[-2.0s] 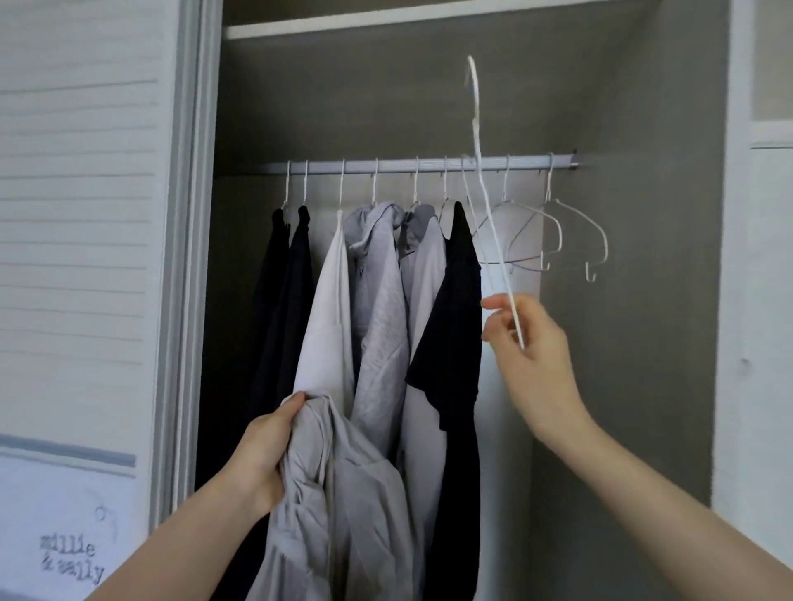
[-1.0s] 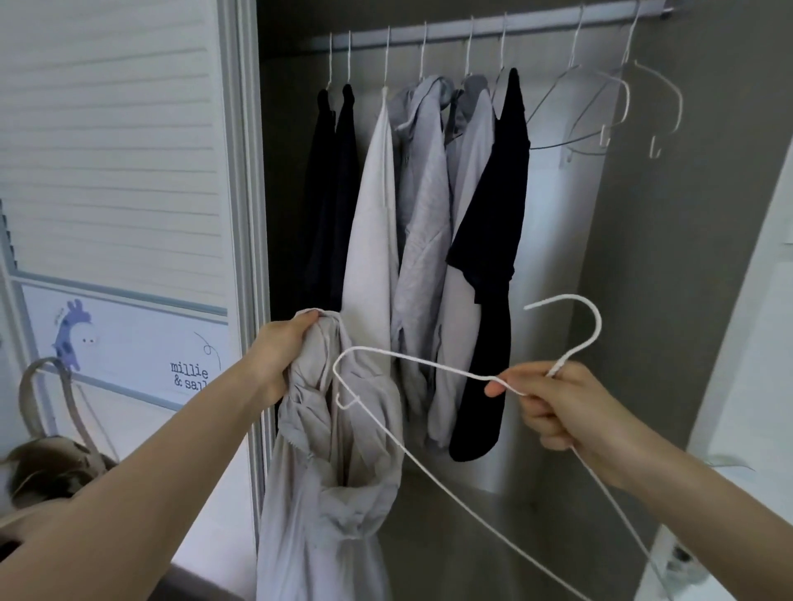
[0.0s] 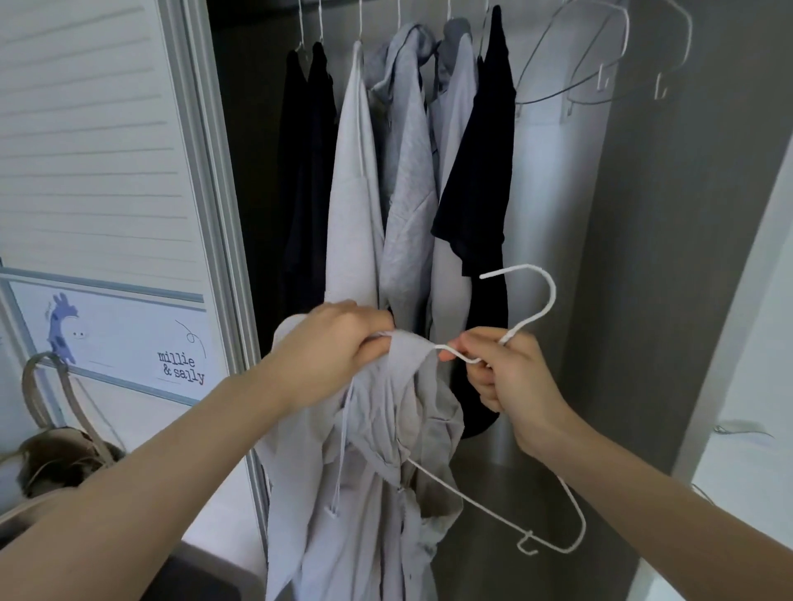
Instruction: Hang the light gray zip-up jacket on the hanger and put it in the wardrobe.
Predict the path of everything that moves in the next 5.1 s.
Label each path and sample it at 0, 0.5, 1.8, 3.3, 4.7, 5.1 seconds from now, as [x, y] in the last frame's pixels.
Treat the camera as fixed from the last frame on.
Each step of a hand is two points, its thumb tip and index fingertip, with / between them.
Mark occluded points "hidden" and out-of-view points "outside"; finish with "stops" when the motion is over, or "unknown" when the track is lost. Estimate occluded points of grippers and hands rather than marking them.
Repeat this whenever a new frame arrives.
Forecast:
light gray zip-up jacket: [357, 465] [347, 457] [331, 482] [350, 500] [691, 352] outside
white wire hanger: [471, 409] [404, 291] [304, 334] [367, 332] [596, 141] outside
left hand: [392, 336]/[379, 347] [335, 299]/[330, 321] [240, 343]/[231, 370] [275, 342]/[252, 374] [476, 227]/[474, 253] [466, 227]/[465, 213]
right hand: [461, 341]/[448, 366] [431, 427]/[415, 413] [490, 395]/[476, 383] [435, 343]/[425, 356] outside outside

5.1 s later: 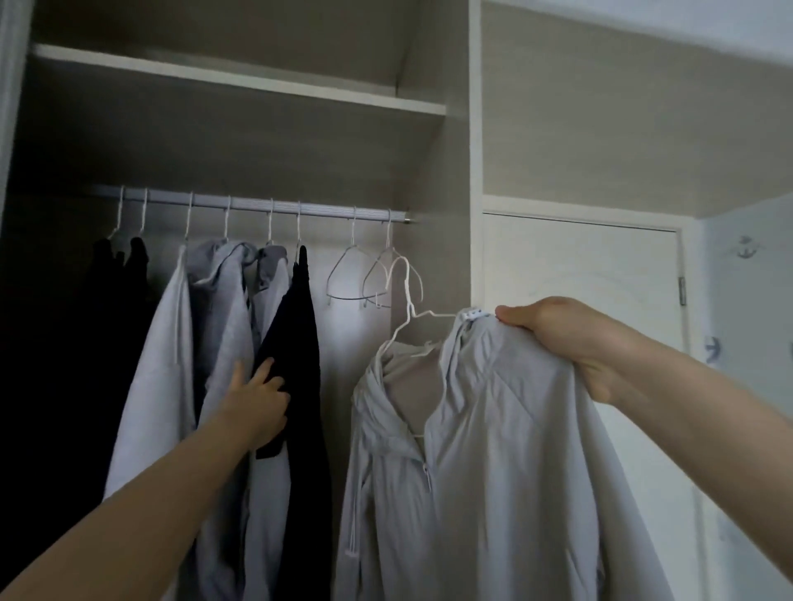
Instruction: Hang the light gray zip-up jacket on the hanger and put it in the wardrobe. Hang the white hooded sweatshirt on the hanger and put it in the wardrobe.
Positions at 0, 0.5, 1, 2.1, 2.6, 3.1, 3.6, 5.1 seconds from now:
light gray zip-up jacket: [489, 471] [387, 413] [335, 368] [311, 431] [325, 461] hidden hidden hidden
white wire hanger: [413, 322] [352, 237] [327, 219] [300, 256] hidden hidden hidden hidden
left hand: [285, 413]/[284, 398] [324, 360]/[321, 339] [327, 342]/[331, 343] [284, 438]/[291, 406] outside unknown
right hand: [494, 313]/[487, 339] [387, 241]/[389, 248] [345, 222]/[344, 231] [305, 349]/[303, 338] outside unknown

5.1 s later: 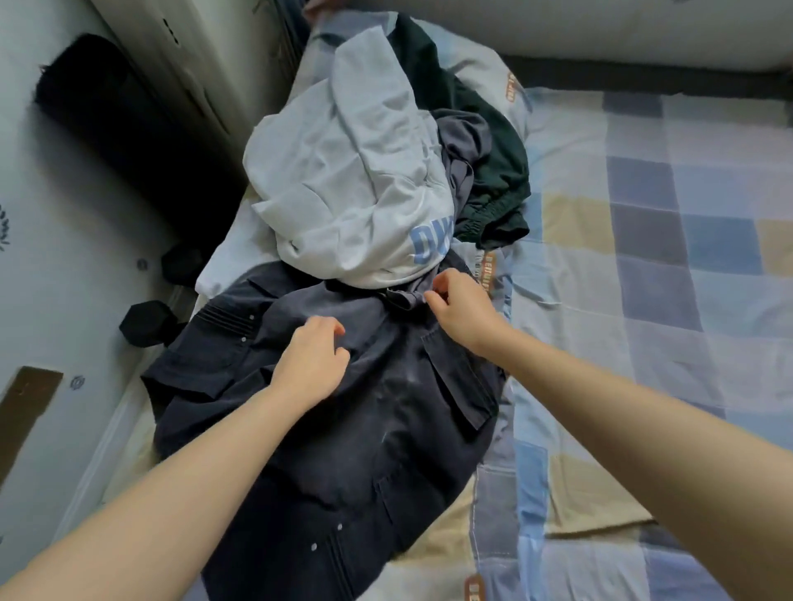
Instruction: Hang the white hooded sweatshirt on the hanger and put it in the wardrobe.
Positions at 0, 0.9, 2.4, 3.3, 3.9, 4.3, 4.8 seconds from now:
white hoodie with blue lettering: [353, 174] [353, 194] hidden hidden hidden hidden hidden
left hand: [339, 345]/[339, 328] [334, 251]/[344, 258] unknown
right hand: [427, 288]/[433, 289] [434, 270]/[421, 275] outside unknown

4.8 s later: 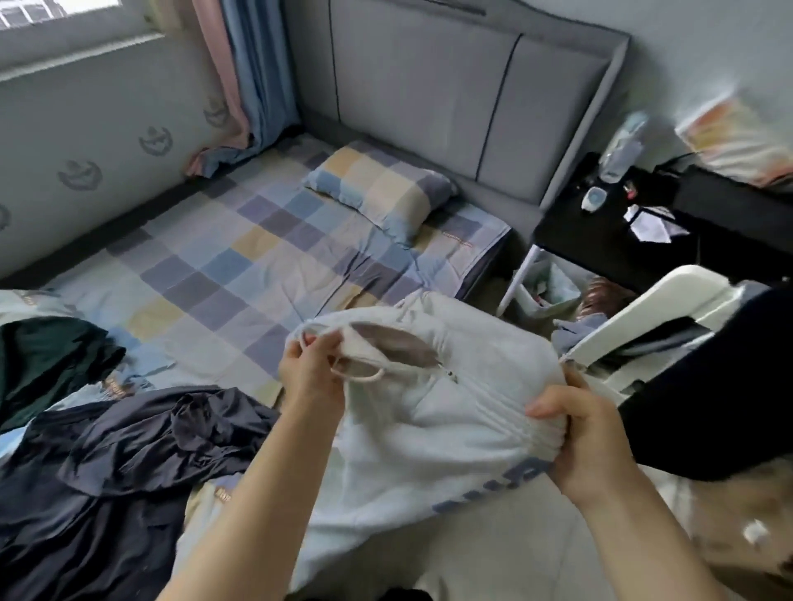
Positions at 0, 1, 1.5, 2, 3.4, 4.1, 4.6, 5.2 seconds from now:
white hoodie with blue lettering: [421, 421] outside outside outside outside outside hidden hidden
left hand: [339, 337]/[327, 333] outside outside outside outside outside unknown

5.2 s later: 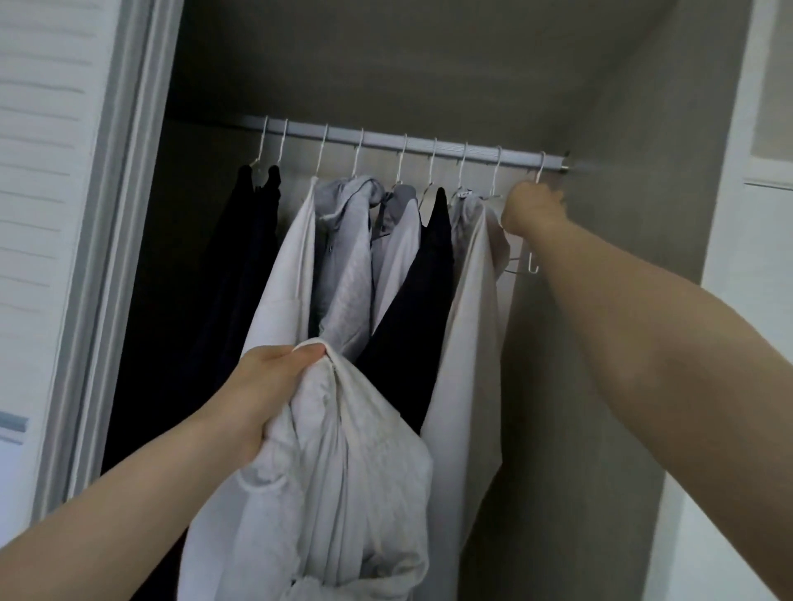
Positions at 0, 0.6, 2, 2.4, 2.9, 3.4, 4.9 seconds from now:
white hoodie with blue lettering: [335, 483] [325, 442] outside outside outside outside outside
white wire hanger: [502, 213] [499, 190] outside outside outside outside [211, 526]
left hand: [324, 342]/[333, 370] [324, 326]/[326, 357] [212, 440]/[207, 449] [217, 470]/[226, 465] [368, 586]/[361, 522] outside [31, 592]/outside
right hand: [516, 209]/[529, 194] [514, 202]/[506, 211] [388, 553]/[376, 592] [371, 545]/[354, 586] [405, 556]/outside [410, 589]/outside outside

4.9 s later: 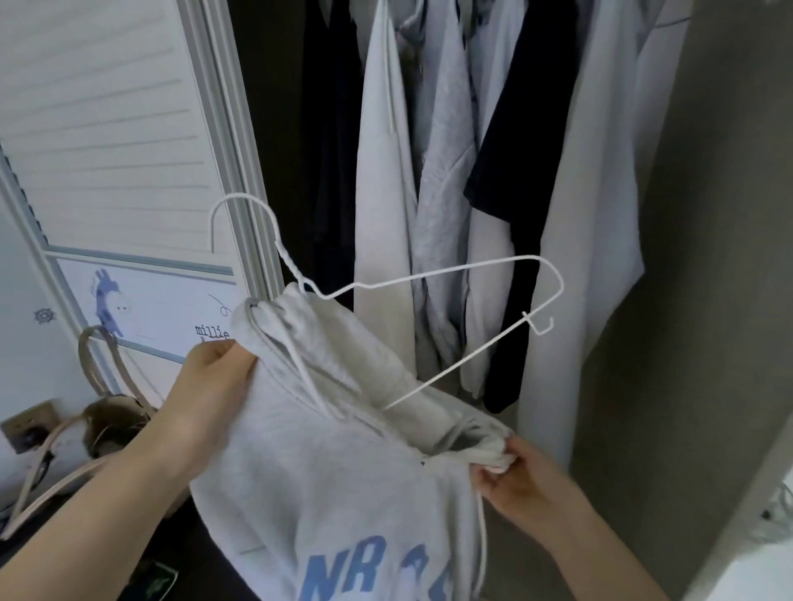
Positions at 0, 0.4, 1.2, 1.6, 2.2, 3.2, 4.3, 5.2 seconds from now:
light gray zip-up jacket: [592, 204] [592, 204] [592, 204] [592, 204] [592, 204] [592, 204] [603, 29] [543, 72]
white hoodie with blue lettering: [347, 477] [399, 469] [445, 496] [418, 501] [446, 532] [524, 532] outside outside
white wire hanger: [365, 316] [370, 382] [461, 379] [406, 361] [459, 384] [555, 405] outside outside
left hand: [265, 335]/[274, 364] [289, 377]/[243, 419] unknown
right hand: [489, 441]/[480, 439] [593, 357]/[589, 355] [484, 347]/[506, 409] [553, 347]/[553, 386] [515, 402]/[584, 436] [588, 381]/[639, 446] outside outside

